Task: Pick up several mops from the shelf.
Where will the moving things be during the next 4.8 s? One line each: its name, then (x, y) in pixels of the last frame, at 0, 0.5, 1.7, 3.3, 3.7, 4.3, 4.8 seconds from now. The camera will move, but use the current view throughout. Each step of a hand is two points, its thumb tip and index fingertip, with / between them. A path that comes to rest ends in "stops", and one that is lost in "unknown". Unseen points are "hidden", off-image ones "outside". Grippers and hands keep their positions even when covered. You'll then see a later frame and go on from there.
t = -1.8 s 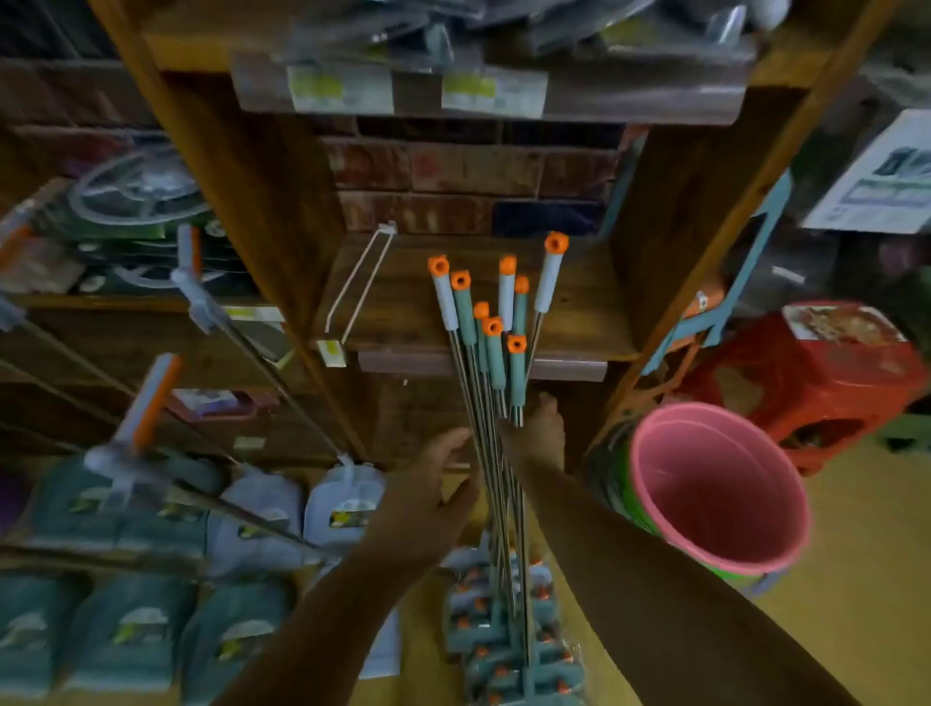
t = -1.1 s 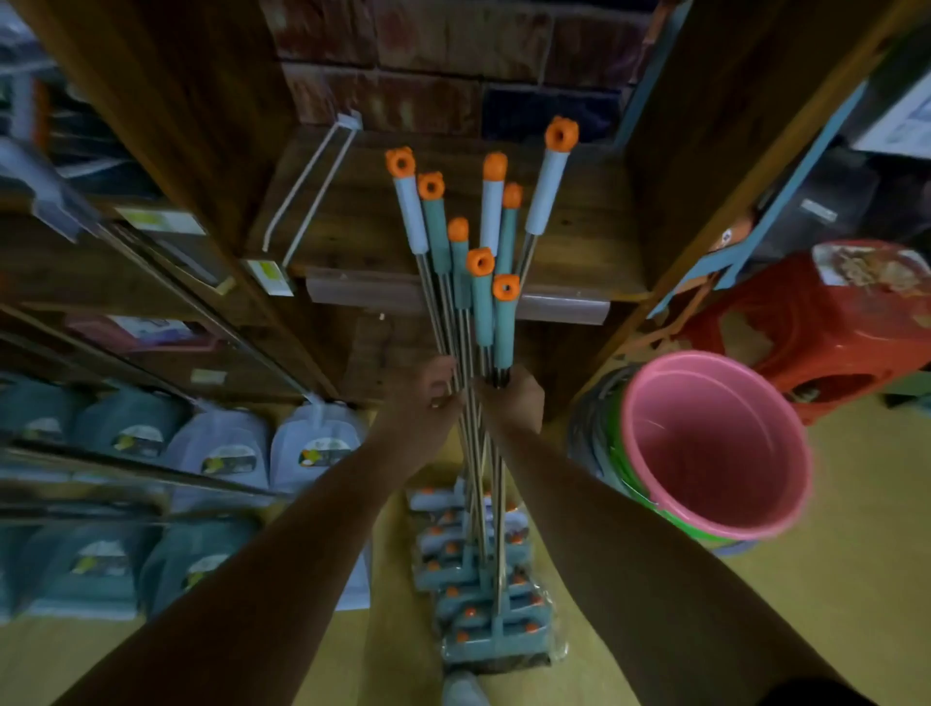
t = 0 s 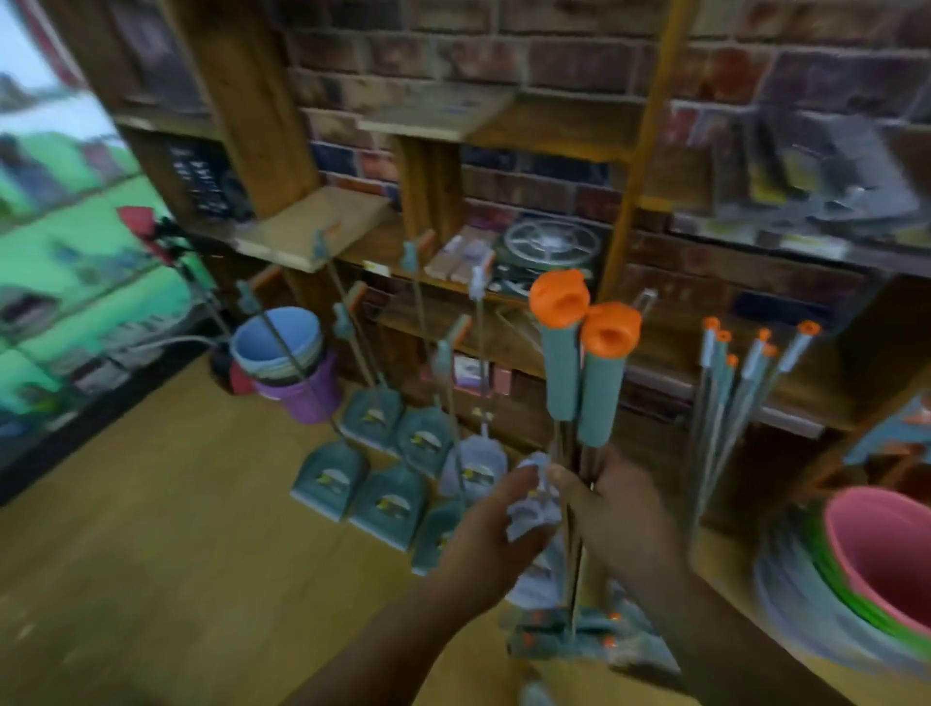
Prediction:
green-handled mop with orange cap: (567, 459) (290, 337) (209, 290) hidden hidden hidden (246, 351)
green-handled mop with orange cap: (586, 473) (301, 338) (282, 265) hidden hidden hidden (348, 273)
left hand: (546, 518)/(540, 463) (313, 375)/(311, 375) (208, 290)/(210, 286) unknown
right hand: (550, 464)/(563, 474) (259, 345)/(294, 348) (265, 264)/(272, 267) unknown

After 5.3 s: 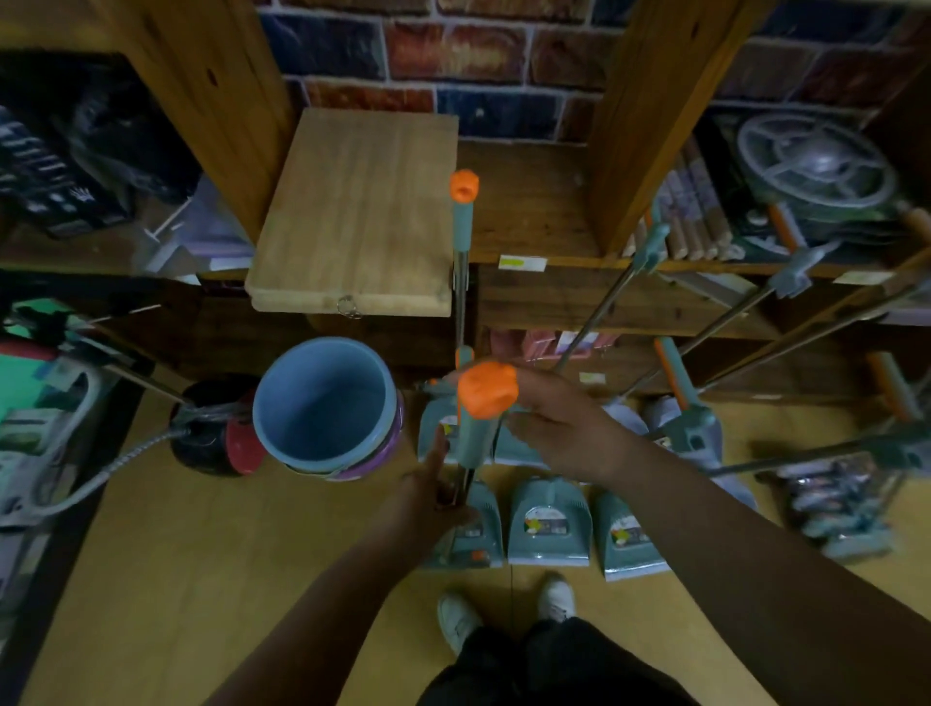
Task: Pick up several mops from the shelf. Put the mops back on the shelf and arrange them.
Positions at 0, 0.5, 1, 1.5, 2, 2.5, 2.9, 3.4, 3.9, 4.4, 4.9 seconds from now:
green-handled mop with orange cap: (465, 473) (466, 438) (470, 434) (468, 432) (469, 434) (468, 426) (419, 457) stops
left hand: (466, 517)/(451, 447) (483, 486)/(471, 439) (480, 467)/(464, 432) (478, 459)/(472, 427) (476, 460)/(467, 432) (490, 474)/(471, 418) (546, 476)/(534, 397) outside outside outside outside
right hand: (484, 419)/(455, 383) (465, 423)/(443, 394) (464, 436)/(453, 414) (469, 435)/(463, 408) (466, 437)/(464, 412) (472, 435)/(470, 400) (625, 473)/(612, 405) outside outside outside outside

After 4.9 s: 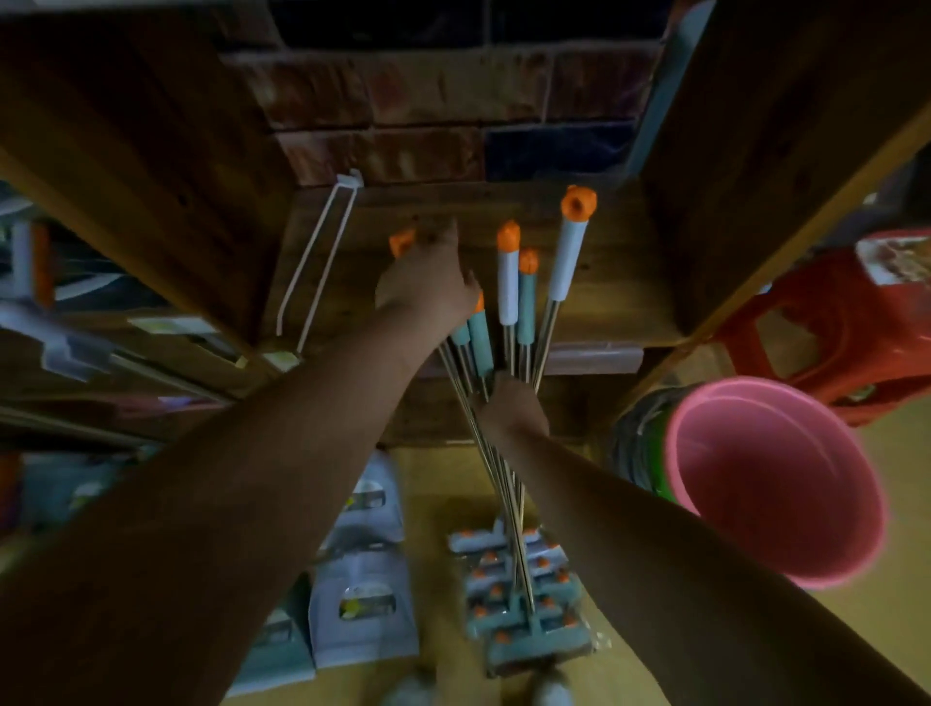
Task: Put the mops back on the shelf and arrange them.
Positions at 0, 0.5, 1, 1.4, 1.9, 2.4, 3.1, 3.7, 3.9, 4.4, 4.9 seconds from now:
green-handled mop with orange cap: (502, 444) (573, 479) (535, 450) (555, 501) (508, 590) hidden hidden outside outside outside outside
green-handled mop with orange cap: (524, 378) (524, 378) (521, 386) (548, 463) (554, 511) hidden hidden outside outside outside outside
left hand: (469, 265)/(450, 212) (467, 293)/(466, 251) (501, 305)/(495, 273) (499, 359)/(474, 302) outside unknown
right hand: (475, 390)/(488, 384) (557, 449)/(567, 457) (514, 403)/(533, 400) (544, 467)/(551, 473) outside unknown

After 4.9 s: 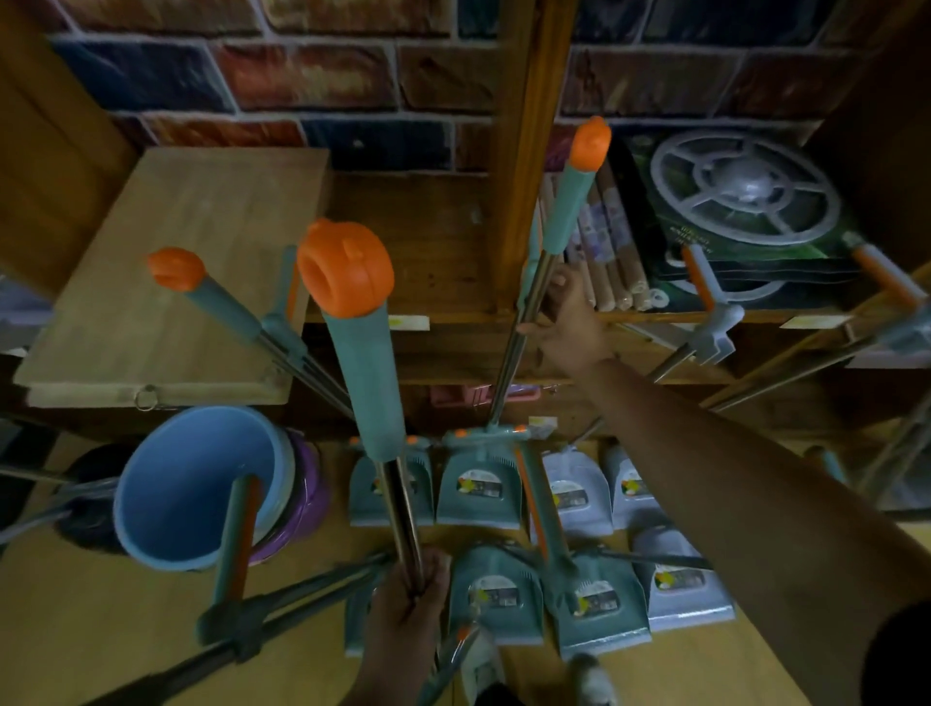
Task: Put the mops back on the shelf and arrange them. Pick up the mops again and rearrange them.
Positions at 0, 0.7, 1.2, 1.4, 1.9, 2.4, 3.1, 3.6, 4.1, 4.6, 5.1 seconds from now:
green-handled mop with orange cap: (396, 488) (434, 457) (547, 483) (554, 494) (575, 497) (554, 504) (565, 523) (519, 568) hidden hidden hidden
green-handled mop with orange cap: (534, 298) (529, 328) stops
left hand: (450, 563)/(451, 564) (483, 560)/(479, 583) (586, 665)/(530, 543) (590, 641)/(565, 555) (614, 678)/(571, 560) (582, 614)/(553, 537) (576, 583)/(562, 529) (579, 584)/(571, 538) outside outside outside
right hand: (520, 333)/(543, 274) (542, 388)/(556, 341) (628, 618)/(621, 604) (638, 624)/(628, 606) (666, 671)/(664, 662) (606, 627)/(615, 604) (579, 596)/(585, 560) (604, 640)/(586, 565) outside outside outside

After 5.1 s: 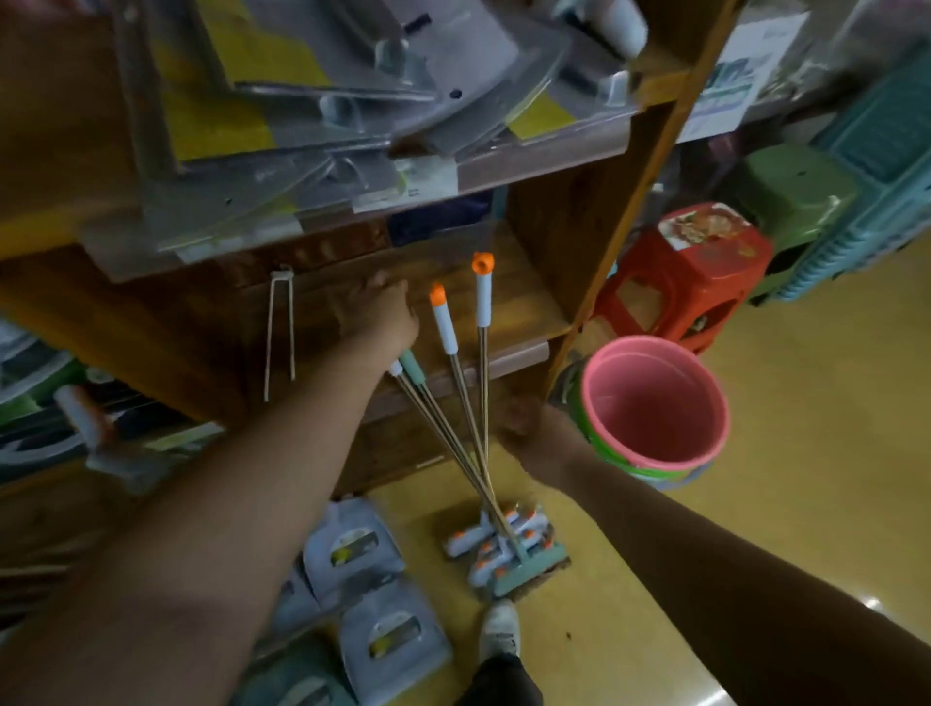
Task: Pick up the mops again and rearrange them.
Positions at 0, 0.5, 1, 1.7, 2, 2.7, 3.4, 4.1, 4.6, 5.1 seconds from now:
green-handled mop with orange cap: (454, 437) (455, 441) (480, 487) (593, 552) outside outside outside outside outside outside
pale blue-handled mop with orange cap: (468, 415) (468, 415) (464, 420) (534, 502) (525, 551) outside outside outside outside (15, 695)
left hand: (409, 312)/(400, 288) (413, 361)/(415, 351) (476, 434)/(455, 411) (691, 528)/(637, 527) outside unknown
right hand: (499, 431)/(504, 414) (461, 332)/(453, 319) (429, 334)/(425, 315) (649, 639)/(592, 539) outside outside outside outside outside outside

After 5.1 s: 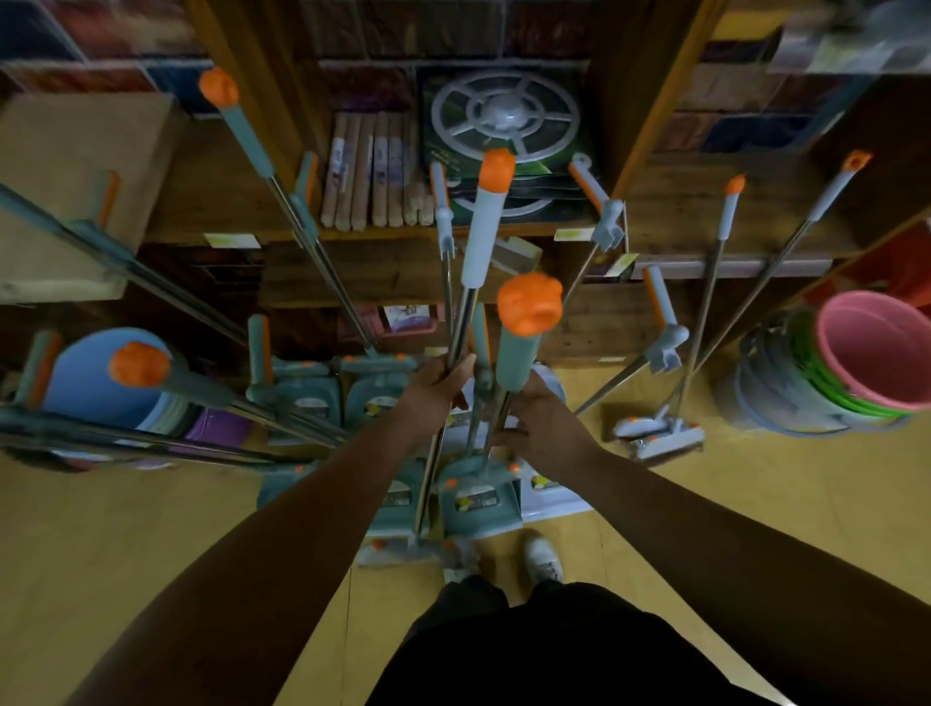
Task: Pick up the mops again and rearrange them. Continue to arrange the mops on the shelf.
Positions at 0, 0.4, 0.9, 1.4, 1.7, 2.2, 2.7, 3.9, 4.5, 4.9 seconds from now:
green-handled mop with orange cap: (502, 400) (488, 392) (479, 383) (479, 385) stops
pale blue-handled mop with orange cap: (455, 357) (457, 361) (449, 338) (443, 349) (362, 296) (339, 179) (415, 47) (447, 221) (441, 233) (468, 217)
left hand: (475, 366)/(469, 381) (469, 367)/(482, 380) (469, 351)/(476, 367) (457, 368)/(469, 371) (388, 314)/(397, 343) (371, 86)/(352, 153) (457, 81)/(442, 101) (465, 244)/(454, 222) (456, 258)/(446, 236) (465, 215)/(448, 202)
right hand: (491, 442)/(488, 420) (484, 421)/(479, 391) (476, 411)/(492, 344) (474, 415)/(485, 360) (507, 429)/(511, 359) (542, 269)/(529, 238) outside (434, 221)/(446, 208) (441, 238)/(453, 196) (540, 241)/(541, 216)

